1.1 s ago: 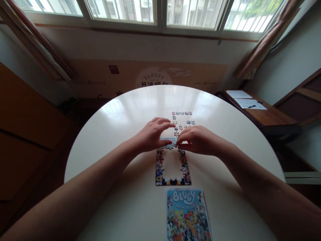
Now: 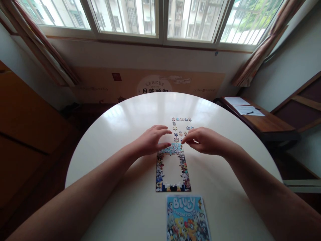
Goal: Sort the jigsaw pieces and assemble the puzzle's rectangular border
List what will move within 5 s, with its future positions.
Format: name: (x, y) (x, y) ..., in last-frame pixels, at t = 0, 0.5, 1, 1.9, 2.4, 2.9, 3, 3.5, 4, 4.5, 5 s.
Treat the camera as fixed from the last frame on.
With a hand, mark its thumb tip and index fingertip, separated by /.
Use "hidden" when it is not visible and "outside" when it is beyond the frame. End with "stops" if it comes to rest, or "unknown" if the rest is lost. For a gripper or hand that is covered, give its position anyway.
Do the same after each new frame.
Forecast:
left hand: (170, 146)/(172, 135) (171, 150)/(171, 133) (173, 146)/(170, 131) (173, 143)/(170, 128) (151, 120)/(151, 119) (150, 120)/(150, 118) (150, 120)/(150, 118) (151, 120)/(150, 118) (150, 120)/(148, 116) (149, 121)/(147, 116) (148, 122)/(147, 118)
right hand: (188, 144)/(179, 146) (187, 151)/(176, 156) (189, 144)/(177, 148) (189, 140)/(180, 143) (207, 119)/(203, 116) (207, 121)/(207, 110) (207, 121)/(207, 109) (208, 120)/(209, 110) (208, 119)/(207, 112) (206, 120)/(203, 115) (205, 120)/(201, 117)

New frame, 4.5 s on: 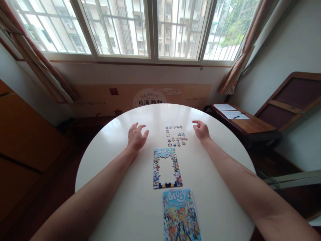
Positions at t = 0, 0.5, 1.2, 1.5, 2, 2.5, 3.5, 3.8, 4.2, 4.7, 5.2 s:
blue and black jigsaw piece: (171, 127) (171, 127) (171, 127) (171, 128) (170, 127) (169, 178) (169, 179) stops
left hand: (147, 131)/(145, 127) (145, 132)/(145, 128) (147, 136)/(146, 131) (148, 137)/(147, 132) (149, 137)/(147, 132) (158, 153)/(148, 155) (155, 164)/(144, 157) (155, 164)/(144, 157) (156, 166)/(144, 159) (159, 171)/(145, 163) (166, 178)/(154, 174)
right hand: (195, 127)/(192, 123) (194, 127)/(191, 124) (172, 127)/(171, 125) (170, 128)/(171, 126) (171, 128)/(171, 127) (170, 178)/(168, 176) (172, 178)/(168, 178) (172, 179)/(168, 178) (172, 179)/(169, 178) (171, 179)/(169, 180) (185, 142)/(184, 143)

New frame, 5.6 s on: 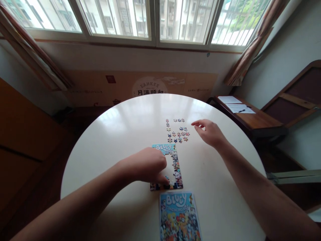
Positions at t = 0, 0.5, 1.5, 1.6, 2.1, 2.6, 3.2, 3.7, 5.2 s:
dark blue patterned jigsaw piece: (185, 129) (185, 129) (201, 131) (202, 133) (203, 142) (168, 174) (165, 175) (166, 177) (167, 177)
left hand: (166, 183)/(154, 177) (167, 174)/(152, 170) (160, 136)/(146, 141) (160, 136)/(146, 141) (161, 138)/(147, 143) (157, 174)/(146, 168) (154, 177)/(147, 171) (155, 178)/(146, 172) (152, 174)/(144, 168)
right hand: (196, 127)/(191, 126) (190, 128)/(186, 123) (201, 133)/(202, 131) (203, 134)/(203, 132) (203, 142)/(203, 142) (173, 174)/(169, 174) (171, 172)/(166, 174) (171, 173)/(164, 174) (183, 166)/(177, 161)

